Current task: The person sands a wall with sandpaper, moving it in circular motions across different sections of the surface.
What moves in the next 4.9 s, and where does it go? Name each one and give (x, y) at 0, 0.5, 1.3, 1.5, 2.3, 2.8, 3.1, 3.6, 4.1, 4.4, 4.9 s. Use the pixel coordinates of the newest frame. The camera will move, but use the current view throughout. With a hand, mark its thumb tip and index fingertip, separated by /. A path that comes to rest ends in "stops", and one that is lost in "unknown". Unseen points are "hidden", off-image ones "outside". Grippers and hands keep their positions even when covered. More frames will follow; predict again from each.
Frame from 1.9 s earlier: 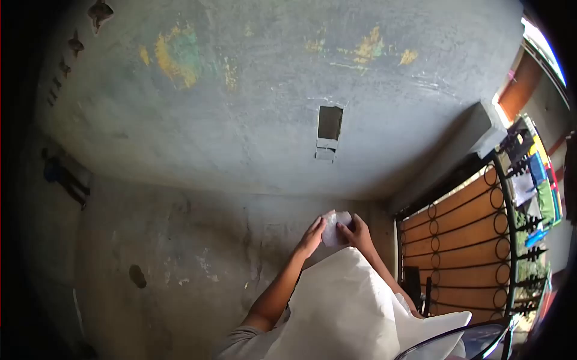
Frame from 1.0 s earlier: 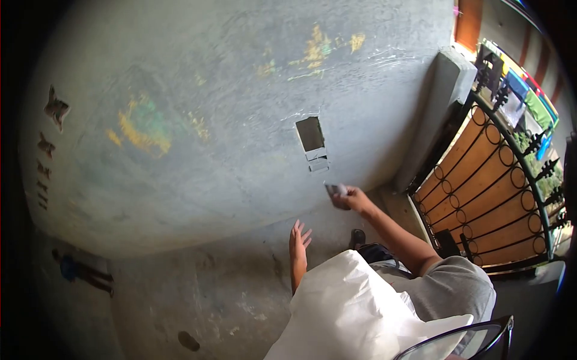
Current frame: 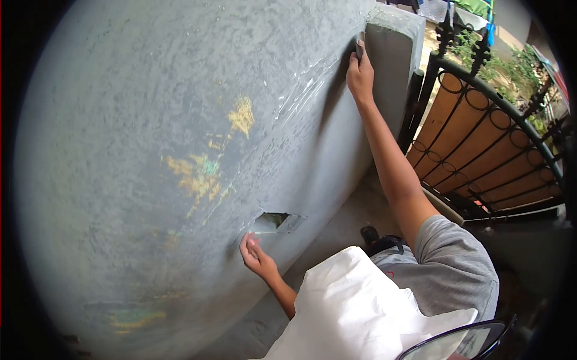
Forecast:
folded sandpaper sheet: (360, 48) (330, 83) (300, 101) (288, 114) (325, 60) (330, 64) (347, 47) (355, 39) (346, 48) (354, 28) (351, 20)
left hand: (250, 241)/(247, 234) (235, 232)/(241, 227) (217, 241)/(218, 226) (226, 230)/(223, 218) (227, 222)/(221, 213) (230, 222)/(224, 212) stops
right hand: (354, 55)/(359, 43) (324, 99)/(331, 79) (289, 124)/(298, 97) (271, 134)/(286, 106) (303, 76)/(327, 55) (313, 77)/(335, 60) (330, 57)/(350, 46) (342, 43)/(359, 39) (335, 56)/(352, 46) (342, 35)/(359, 25) (341, 28)/(354, 17)

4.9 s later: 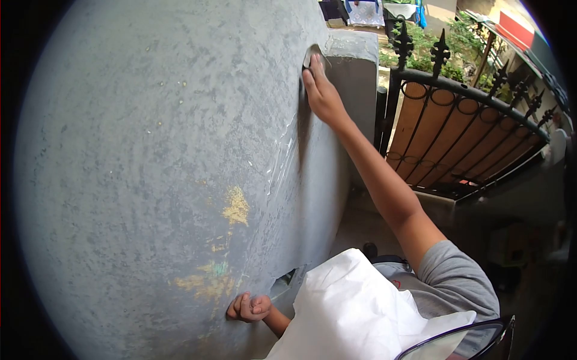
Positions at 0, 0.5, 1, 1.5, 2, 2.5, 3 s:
folded sandpaper sheet: (314, 60) (308, 101) (301, 146) (333, 207) (315, 235) stops
left hand: (256, 310)/(246, 296) (255, 310)/(244, 296) (257, 314)/(244, 300) (311, 228)/(306, 218) (310, 233)/(309, 230) (317, 231)/(315, 229) (308, 234)/(309, 234)

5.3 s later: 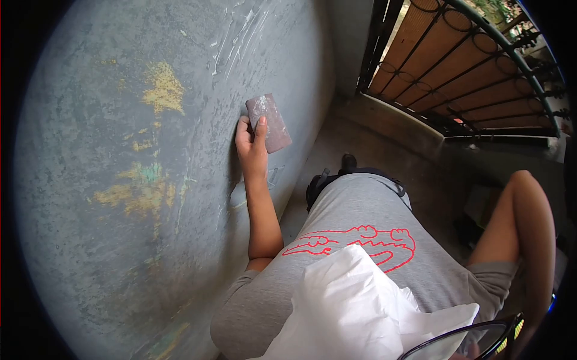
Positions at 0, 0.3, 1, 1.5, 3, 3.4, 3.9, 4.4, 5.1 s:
folded sandpaper sheet: (268, 123) (288, 124) (301, 29) hidden outside outside outside outside (254, 7)
left hand: (261, 119)/(264, 120) (283, 120)/(282, 124) (223, 175)/(217, 171) (202, 179)/(206, 179) (200, 183)/(205, 176) (199, 182)/(204, 176) stops
right hand: outside (518, 141)/(449, 107) (298, 46)/(301, 42) unknown

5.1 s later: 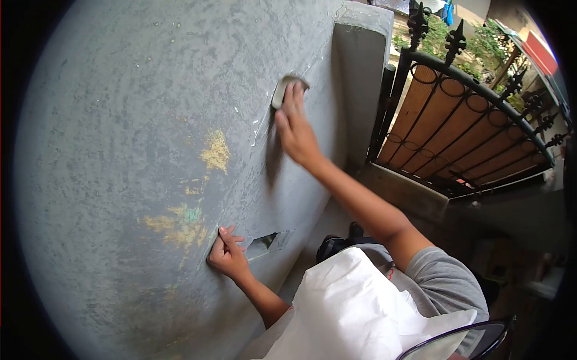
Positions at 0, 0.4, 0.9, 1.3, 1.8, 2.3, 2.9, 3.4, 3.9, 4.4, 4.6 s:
folded sandpaper sheet: (288, 92) (301, 63) (276, 98) (288, 81) (314, 83) (314, 85) (313, 94) (322, 80) (325, 74) (319, 88) (309, 109)
left hand: (224, 228)/(231, 226) (221, 228)/(232, 229) (217, 230)/(232, 231) (212, 235)/(233, 230) (209, 239)/(233, 230) stops
right hand: (277, 118)/(291, 89) (285, 85)/(301, 61) (259, 123)/(276, 86) (271, 103)/(288, 70) (300, 95)/(314, 77) (303, 98)/(313, 80) (304, 106)/(313, 88) (311, 90)/(321, 74) (316, 83)/(325, 69) (310, 101)/(317, 85) (301, 124)/(307, 105)

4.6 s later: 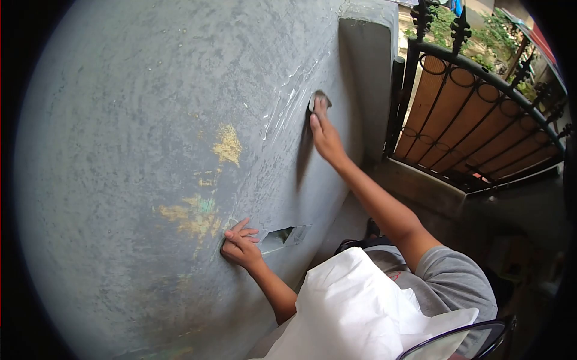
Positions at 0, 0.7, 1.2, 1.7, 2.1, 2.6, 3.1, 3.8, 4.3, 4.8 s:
folded sandpaper sheet: (319, 103) (273, 225) (282, 338) outside outside outside (183, 349) (179, 355) outside outside
left hand: (224, 231)/(248, 221) (271, 292)/(258, 283) (274, 347)/(279, 335) outside outside/(275, 356) outside (185, 346)/(180, 350) (180, 353)/(178, 355) (178, 357)/(173, 359) (180, 359)/outside
right hand: (311, 118)/(317, 99) (275, 234)/(271, 220) (269, 338)/(275, 338) outside (267, 359)/(272, 355) (192, 359)/(197, 355) (190, 344)/(193, 338) (187, 346)/(194, 336) (185, 344)/(193, 336) outside

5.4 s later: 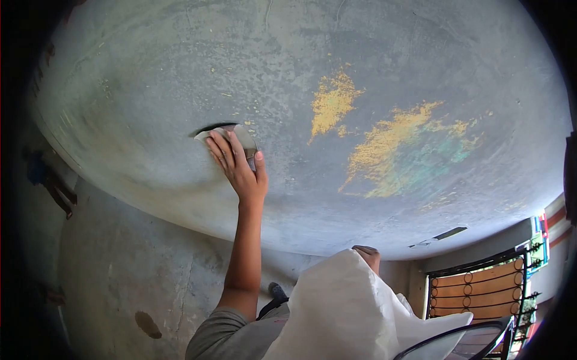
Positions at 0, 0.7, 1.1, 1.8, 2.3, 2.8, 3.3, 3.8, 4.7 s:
folded sandpaper sheet: (227, 142) (237, 165) (203, 151) (255, 178) (283, 170) (290, 171) (299, 177) (275, 174) (258, 175)
left hand: (264, 152)/(228, 130) (264, 174)/(235, 157) (226, 164)/(211, 145) (274, 189)/(266, 169) (297, 188)/(303, 167) (303, 187)/(311, 170) (309, 198)/(319, 180) (290, 191)/(289, 170) (272, 187)/(262, 168)
right hand: (349, 256)/(347, 261) (317, 253)/(319, 259) (304, 258)/(307, 266) (300, 262)/(301, 265) (307, 246)/(313, 234) (308, 247)/(317, 232) (304, 234)/(302, 225) (332, 213)/(351, 193) (345, 203)/(392, 185)

